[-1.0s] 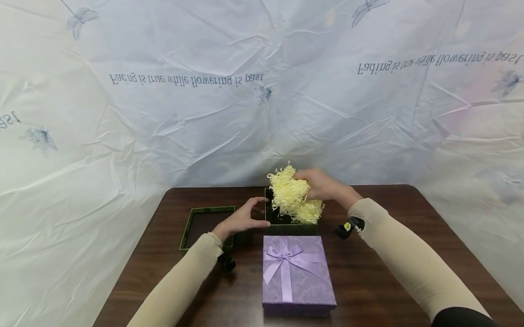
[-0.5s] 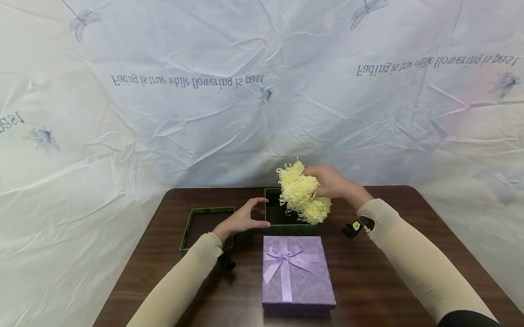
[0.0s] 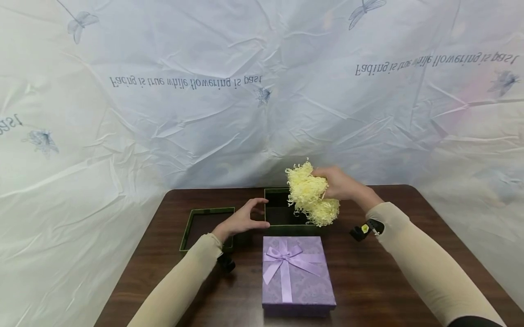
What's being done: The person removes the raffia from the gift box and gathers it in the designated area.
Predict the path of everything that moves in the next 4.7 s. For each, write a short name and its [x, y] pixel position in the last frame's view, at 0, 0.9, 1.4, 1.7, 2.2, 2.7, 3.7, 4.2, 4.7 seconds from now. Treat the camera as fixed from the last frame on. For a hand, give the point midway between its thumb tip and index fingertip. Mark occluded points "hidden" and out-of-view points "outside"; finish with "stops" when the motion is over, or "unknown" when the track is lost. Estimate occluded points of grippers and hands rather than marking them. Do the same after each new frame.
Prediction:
bunch of yellow raffia: [310, 195] [329, 197] [339, 202] [341, 206] [346, 212] [350, 217] [353, 222] [353, 225] [353, 226]
right hand: [321, 186] [338, 187] [347, 194] [351, 197] [355, 201] [359, 205] [359, 211] [357, 214] [354, 217]

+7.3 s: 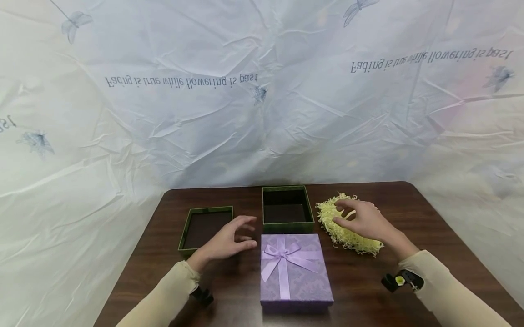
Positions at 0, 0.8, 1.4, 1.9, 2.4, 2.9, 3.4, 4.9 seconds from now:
left hand: [258, 232] [258, 246] [262, 250] stops
right hand: [337, 214] [331, 230] [328, 240] [322, 246] stops

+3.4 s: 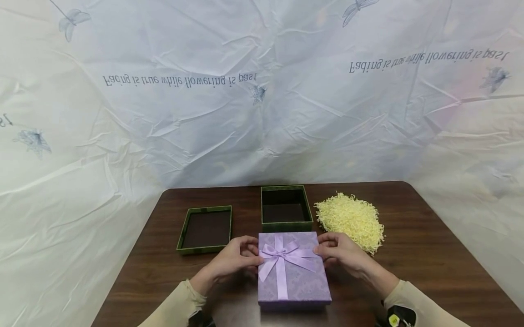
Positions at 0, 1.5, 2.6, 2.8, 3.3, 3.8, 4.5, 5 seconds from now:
purple gift box lid with bow: [292, 265] [291, 265] [292, 263] [292, 262] [291, 256] [291, 247] [290, 233] [290, 226]
left hand: [263, 254] [263, 253] [262, 250] [262, 249] [260, 242] [259, 232] [259, 229] [259, 225]
right hand: [318, 248] [319, 248] [320, 245] [320, 243] [320, 236] [322, 225] [325, 219] [327, 217]

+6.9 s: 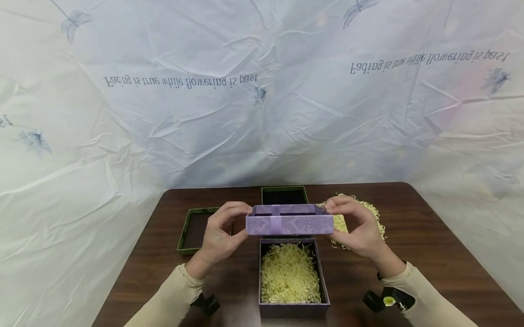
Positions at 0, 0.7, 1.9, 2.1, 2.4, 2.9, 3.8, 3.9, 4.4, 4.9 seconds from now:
left hand: [253, 221] [253, 224] [246, 219] [247, 220] [247, 221] [247, 222] [253, 223] [253, 221] [249, 211] [249, 209]
right hand: [330, 223] [330, 231] [323, 212] stops

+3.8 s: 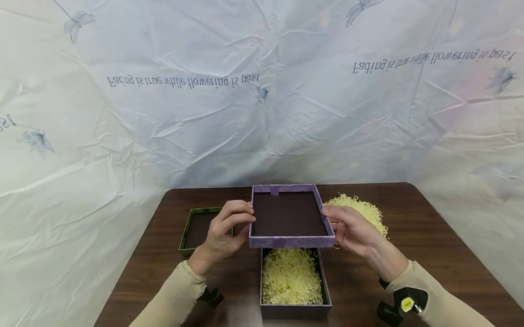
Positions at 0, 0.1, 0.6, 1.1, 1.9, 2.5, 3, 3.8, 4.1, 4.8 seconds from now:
purple gift box lid with bow: [290, 215] [290, 215] [292, 212] [291, 213] [288, 216] [281, 215] [271, 218] [251, 229] [244, 235] [224, 245]
left hand: [254, 223] [254, 221] [251, 212] [251, 209] [256, 216] [249, 213] [238, 216] [223, 230] [214, 235] [192, 247]
right hand: [322, 213] [322, 212] [326, 211] [324, 211] [322, 215] [314, 213] [303, 216] [285, 229] [278, 234] [257, 243]

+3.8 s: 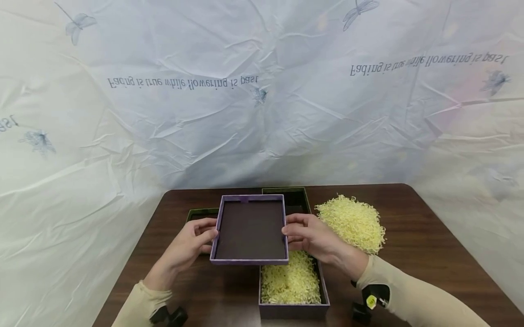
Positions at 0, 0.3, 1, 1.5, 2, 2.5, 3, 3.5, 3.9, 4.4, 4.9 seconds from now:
purple gift box lid with bow: [251, 229] [243, 235] [223, 245] [212, 257] [203, 265] [197, 272] [194, 278] [192, 284] [193, 287] stops
left hand: [222, 230] [214, 235] [191, 247] [181, 259] [173, 269] [167, 273] [163, 283] [161, 287] [164, 288] [166, 292] [167, 292]
right hand: [284, 229] [277, 234] [256, 243] [244, 253] [233, 262] [226, 272] [222, 282] [220, 286] [224, 291] [226, 294] [227, 296]

